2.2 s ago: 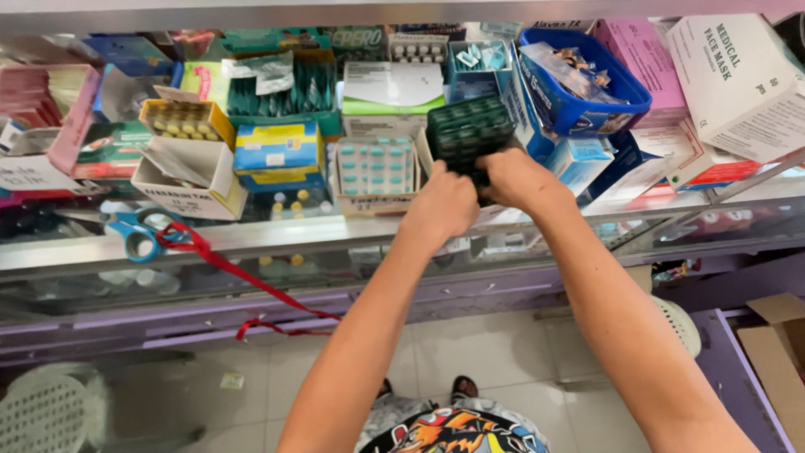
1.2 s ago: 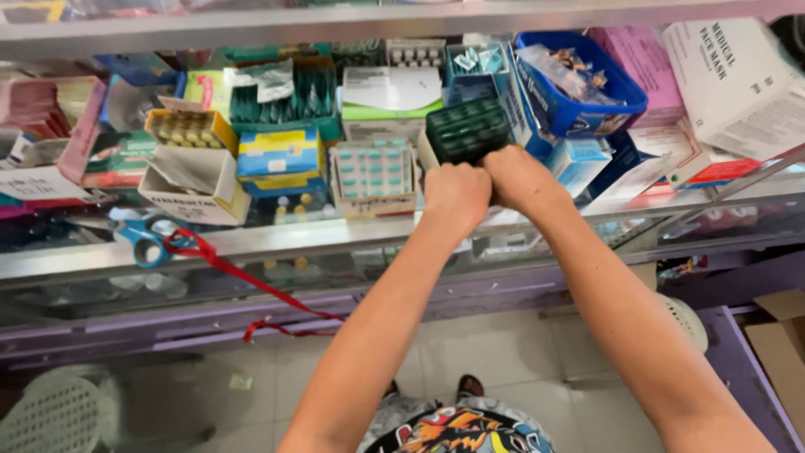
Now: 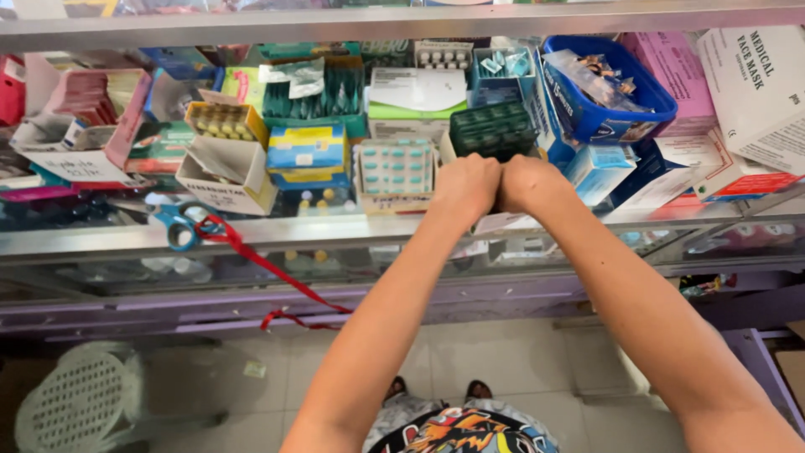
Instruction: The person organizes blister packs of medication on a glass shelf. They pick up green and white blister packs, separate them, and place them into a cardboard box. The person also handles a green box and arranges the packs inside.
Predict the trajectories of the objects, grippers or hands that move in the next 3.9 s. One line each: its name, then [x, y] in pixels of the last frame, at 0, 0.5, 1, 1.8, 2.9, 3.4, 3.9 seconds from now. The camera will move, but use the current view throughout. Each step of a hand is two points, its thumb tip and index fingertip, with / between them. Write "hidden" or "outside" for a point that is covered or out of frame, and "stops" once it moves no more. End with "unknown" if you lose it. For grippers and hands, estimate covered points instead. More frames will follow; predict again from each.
left hand: [486, 175]/[484, 182] [485, 180]/[481, 188] [492, 171]/[494, 180] [493, 171]/[494, 183] [491, 174]/[492, 186] [494, 180]/[494, 179] [427, 167]/[413, 150]
right hand: [502, 196]/[506, 189] [513, 189]/[511, 187] [517, 178]/[514, 180] [515, 185]/[514, 187] [509, 187]/[505, 181] [514, 183]/[508, 173] [430, 158]/[418, 143]

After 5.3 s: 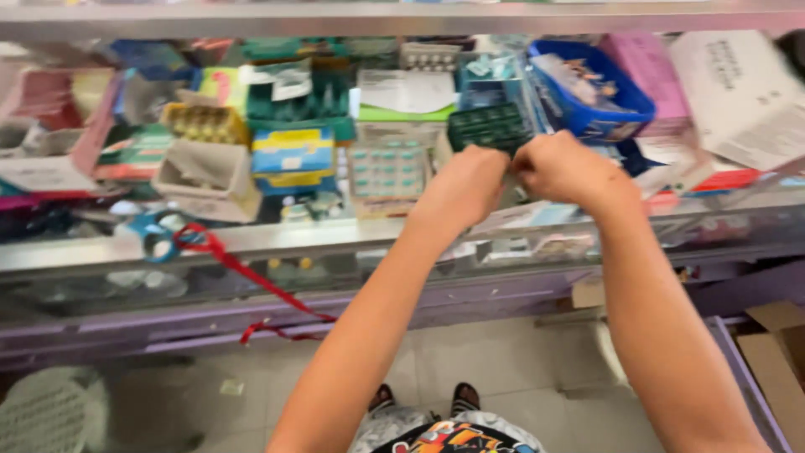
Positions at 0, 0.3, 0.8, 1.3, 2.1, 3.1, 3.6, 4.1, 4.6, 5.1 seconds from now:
left hand: [495, 181]/[494, 182] [507, 197]/[506, 195] [516, 184]/[513, 183] [519, 198]/[513, 188] [532, 196]/[520, 189] [520, 184]/[515, 190] [524, 187]/[515, 192] [530, 188]/[520, 189] stops
right hand: [520, 176]/[513, 170] [536, 184]/[527, 181] [537, 187]/[536, 186] [538, 172]/[529, 169] [544, 170]/[534, 168] [541, 173]/[537, 171] [547, 173]/[541, 172] stops

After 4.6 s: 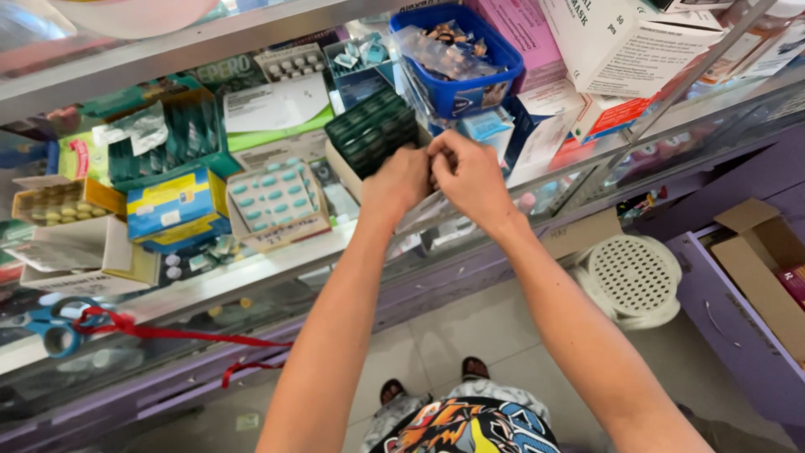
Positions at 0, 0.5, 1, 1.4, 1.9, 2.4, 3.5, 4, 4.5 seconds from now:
small cut blister pieces: hidden hidden [403, 151] [361, 151] [385, 139] [230, 200] hidden hidden hidden
left hand: [433, 173]/[429, 167] [431, 170]/[428, 170] [405, 151]/[400, 138] [353, 132]/[342, 127] [381, 134]/[367, 127] [221, 216]/[212, 195] [363, 196]/[361, 187] [401, 200]/[397, 211] [399, 198]/[397, 211]
right hand: [437, 155]/[435, 153] [438, 153]/[435, 152] [419, 157]/[413, 151] [375, 152]/[379, 138] [399, 148]/[391, 136] [245, 193]/[231, 183] [379, 151]/[382, 143] [420, 183]/[422, 178] [422, 182]/[425, 179]

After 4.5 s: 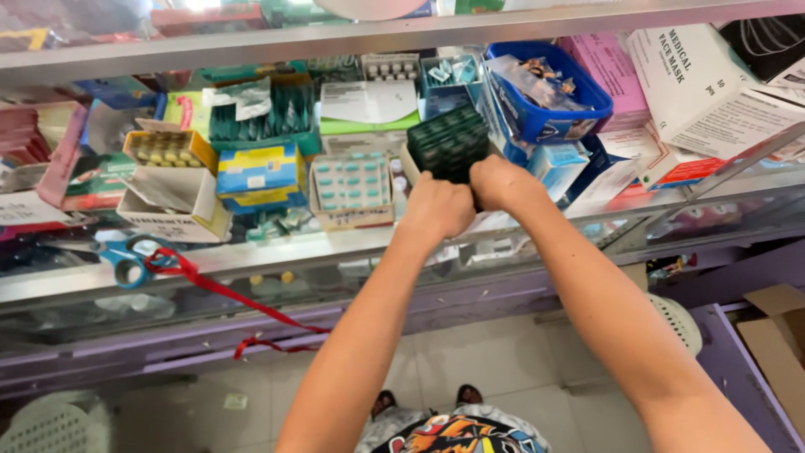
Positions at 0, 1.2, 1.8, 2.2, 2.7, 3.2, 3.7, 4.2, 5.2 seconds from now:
stack of green blister packs: [449, 142] [449, 142] [449, 142] [449, 142] [449, 142] [449, 142] [449, 142] [449, 142] [465, 137]
small cut blister pieces: hidden hidden [473, 172] [362, 166] [261, 211] [269, 214] [277, 217] stops
left hand: [464, 203]/[457, 216] [464, 204]/[459, 216] [463, 188]/[472, 178] [349, 164]/[355, 154] [253, 208]/[246, 206] [282, 207]/[267, 196] [371, 193]/[361, 174] [456, 156]/[427, 110] [465, 182]/[446, 117]
right hand: [483, 194]/[485, 191] [481, 194]/[483, 190] [479, 173]/[482, 161] [352, 173]/[350, 157] [276, 227]/[255, 203] [292, 337]/[285, 331] [405, 402]/[407, 398] [516, 326]/[521, 326] [549, 194]/[567, 199]

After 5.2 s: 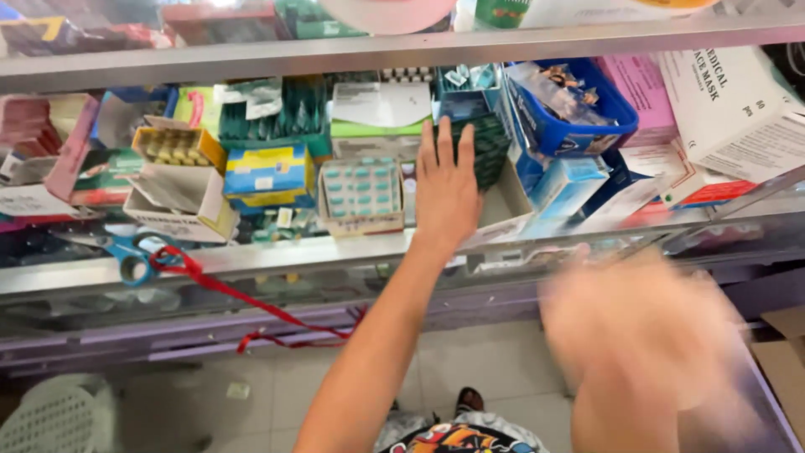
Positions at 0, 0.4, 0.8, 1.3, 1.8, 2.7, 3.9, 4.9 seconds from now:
stack of green blister packs: [482, 148] [480, 155] [486, 159] [482, 163] [479, 160] [479, 173] [532, 160] [452, 180]
left hand: [479, 195]/[464, 127] [473, 181]/[473, 129] [461, 185]/[470, 130] [463, 186]/[472, 127] [461, 183]/[453, 121] [456, 197]/[464, 150] [489, 178]/[534, 90] [449, 187]/[437, 131]
right hand: [577, 230]/[596, 239] [490, 179]/[492, 155] [507, 173]/[510, 160] [508, 183]/[504, 138] [506, 187]/[501, 131] [509, 191]/[502, 148] [520, 200]/[565, 118] [464, 182]/[467, 135]

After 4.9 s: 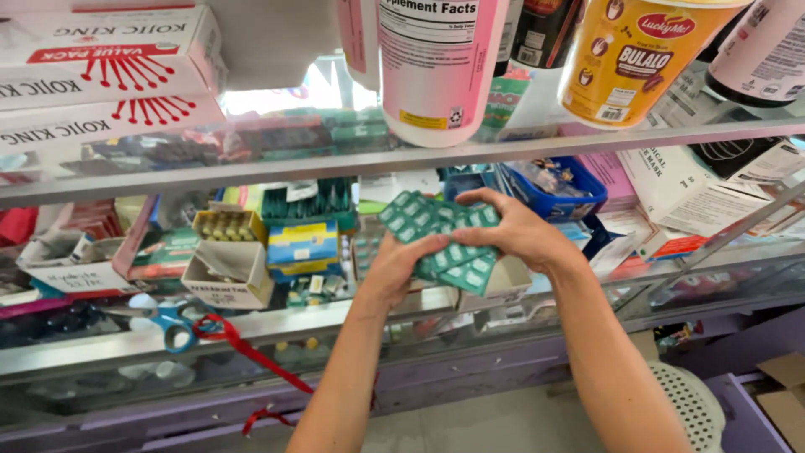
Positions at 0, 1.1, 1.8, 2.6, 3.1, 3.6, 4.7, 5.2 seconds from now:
stack of green blister packs: [447, 239] [474, 231] [467, 235] [446, 233] stops
white and green open cardboard box: [493, 279] [552, 335] [544, 331] [461, 332] [459, 333] [484, 342] [469, 317] [455, 309]
flat blue medicine box: [501, 201] [501, 201] [501, 201] [501, 201] [483, 200] [483, 194] [485, 190] [483, 180]
left hand: [445, 242]/[433, 202] [474, 244]/[488, 208] [474, 285]/[505, 243] [408, 303]/[437, 280] [404, 289]/[462, 284] [466, 286]/[513, 302] [460, 287]/[494, 285] [448, 289]/[483, 279]
right hand: [457, 237]/[455, 204] [568, 357]/[574, 343] [543, 335]/[549, 322] [512, 217]/[501, 210] [487, 235]/[479, 225] [493, 242]/[487, 236] [489, 226]/[487, 222] [485, 221]/[494, 222]

